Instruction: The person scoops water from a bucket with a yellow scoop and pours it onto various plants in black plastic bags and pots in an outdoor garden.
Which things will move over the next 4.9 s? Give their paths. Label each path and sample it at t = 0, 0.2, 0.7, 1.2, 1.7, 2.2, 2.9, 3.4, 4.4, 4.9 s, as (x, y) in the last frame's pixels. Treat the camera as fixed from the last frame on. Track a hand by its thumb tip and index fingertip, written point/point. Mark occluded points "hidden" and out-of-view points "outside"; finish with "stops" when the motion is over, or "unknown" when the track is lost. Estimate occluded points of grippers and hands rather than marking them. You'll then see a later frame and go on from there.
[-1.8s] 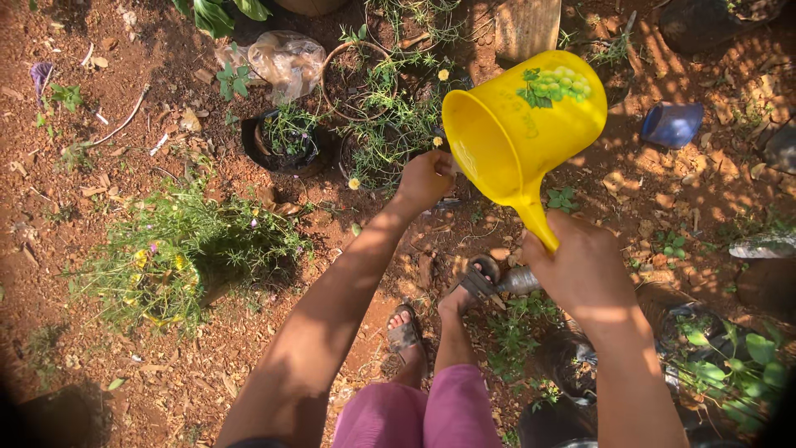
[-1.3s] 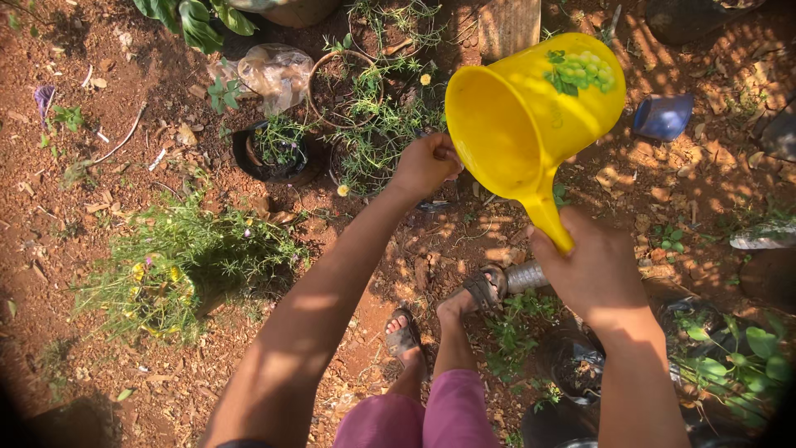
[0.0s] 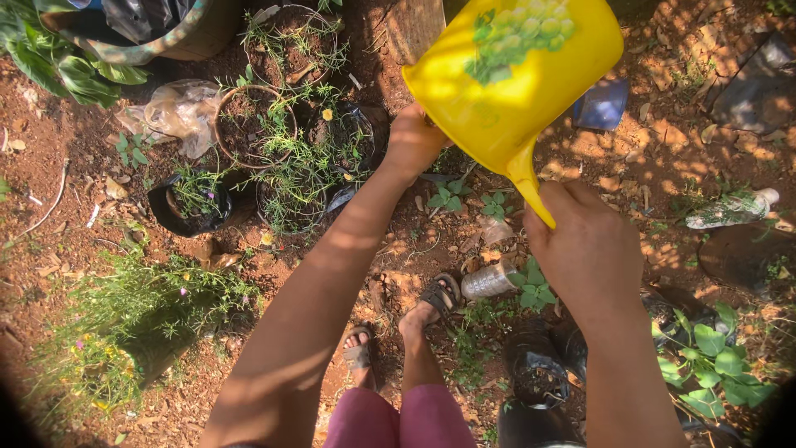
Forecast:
yellow plastic water scoop: (512, 81) (576, 91) (643, 351) outside outside (526, 422) outside outside outside outside
left hand: (451, 123)/(453, 113) (460, 135)/(462, 116) (457, 281)/(468, 261) outside (512, 447)/(534, 434) outside/(517, 433) (534, 433)/(545, 428) (558, 428)/(563, 425) (615, 444)/(628, 442) (644, 435)/(645, 435)
right hand: (530, 209)/(544, 197) (553, 223)/(571, 219) (585, 435)/(564, 423) outside outside (504, 426)/(503, 431) outside outside outside outside

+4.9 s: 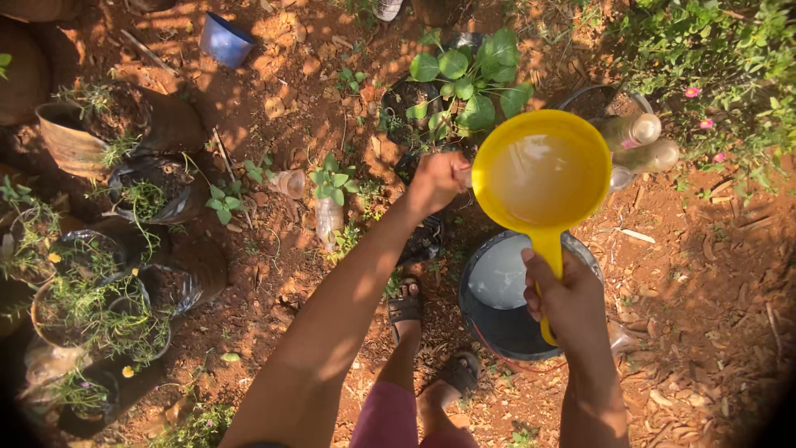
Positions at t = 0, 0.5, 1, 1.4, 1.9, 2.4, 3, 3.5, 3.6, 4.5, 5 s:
yellow plastic water scoop: (542, 177) (522, 97) (538, 28) (589, 6) (680, 38) outside outside outside hidden hidden outside
left hand: (467, 176)/(469, 175) (434, 110)/(439, 88) (441, 86)/(443, 86) (506, 52)/(493, 24) (555, 42)/(553, 35) (793, 326)/(756, 276) outside outside outside outside outside
right hand: (527, 254)/(531, 272) (501, 188)/(513, 210) (519, 118)/(522, 134) (552, 88)/(560, 113) (633, 129)/(620, 135) outside outside outside outside unknown

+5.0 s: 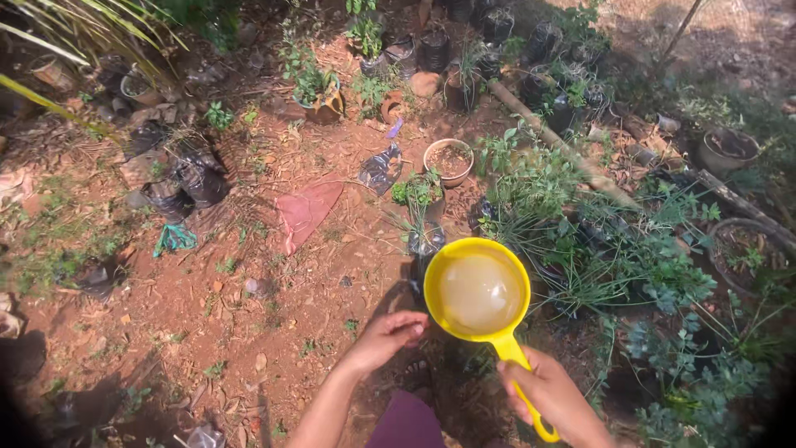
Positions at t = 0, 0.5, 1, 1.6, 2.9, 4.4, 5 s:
yellow plastic water scoop: (478, 295) (485, 242) (480, 245) (491, 239) (534, 225) (462, 178) (499, 203)
left hand: (420, 329)/(428, 319) (447, 256)/(453, 248) (443, 265)/(445, 264) (457, 259)/(457, 256) (495, 260)/(498, 256) (431, 214)/(433, 211) (465, 233)/(468, 232)
right hand: (503, 369)/(506, 378) (484, 290)/(490, 297) (476, 287)/(484, 285) (493, 281)/(495, 289) (540, 266)/(538, 271) (452, 216)/(460, 217) (491, 239)/(489, 244)

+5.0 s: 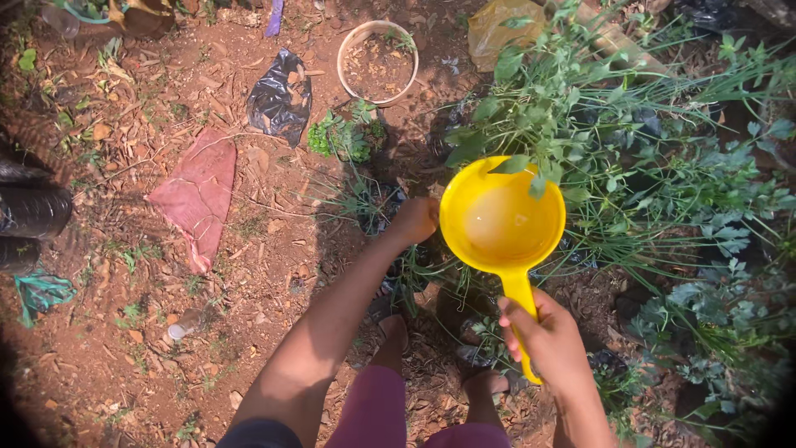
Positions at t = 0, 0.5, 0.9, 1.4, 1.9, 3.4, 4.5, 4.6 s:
yellow plastic water scoop: (502, 219) (650, 199) (680, 158) (657, 153) (663, 137) (625, 47) (720, 219) (782, 260)
left hand: (440, 219)/(443, 213) (533, 160)/(540, 149) (536, 153)/(536, 146) (527, 150)/(535, 144) (538, 144)/(545, 144) (533, 70)/(524, 52) (686, 318)/(701, 303) (734, 368)/(747, 348)
right hand: (504, 305)/(502, 310) (611, 284)/(613, 295) (623, 239)/(640, 246) (606, 230)/(623, 239) (619, 226)/(625, 237) (589, 112)/(611, 120) (662, 320)/(644, 335) (707, 363)/(680, 378)

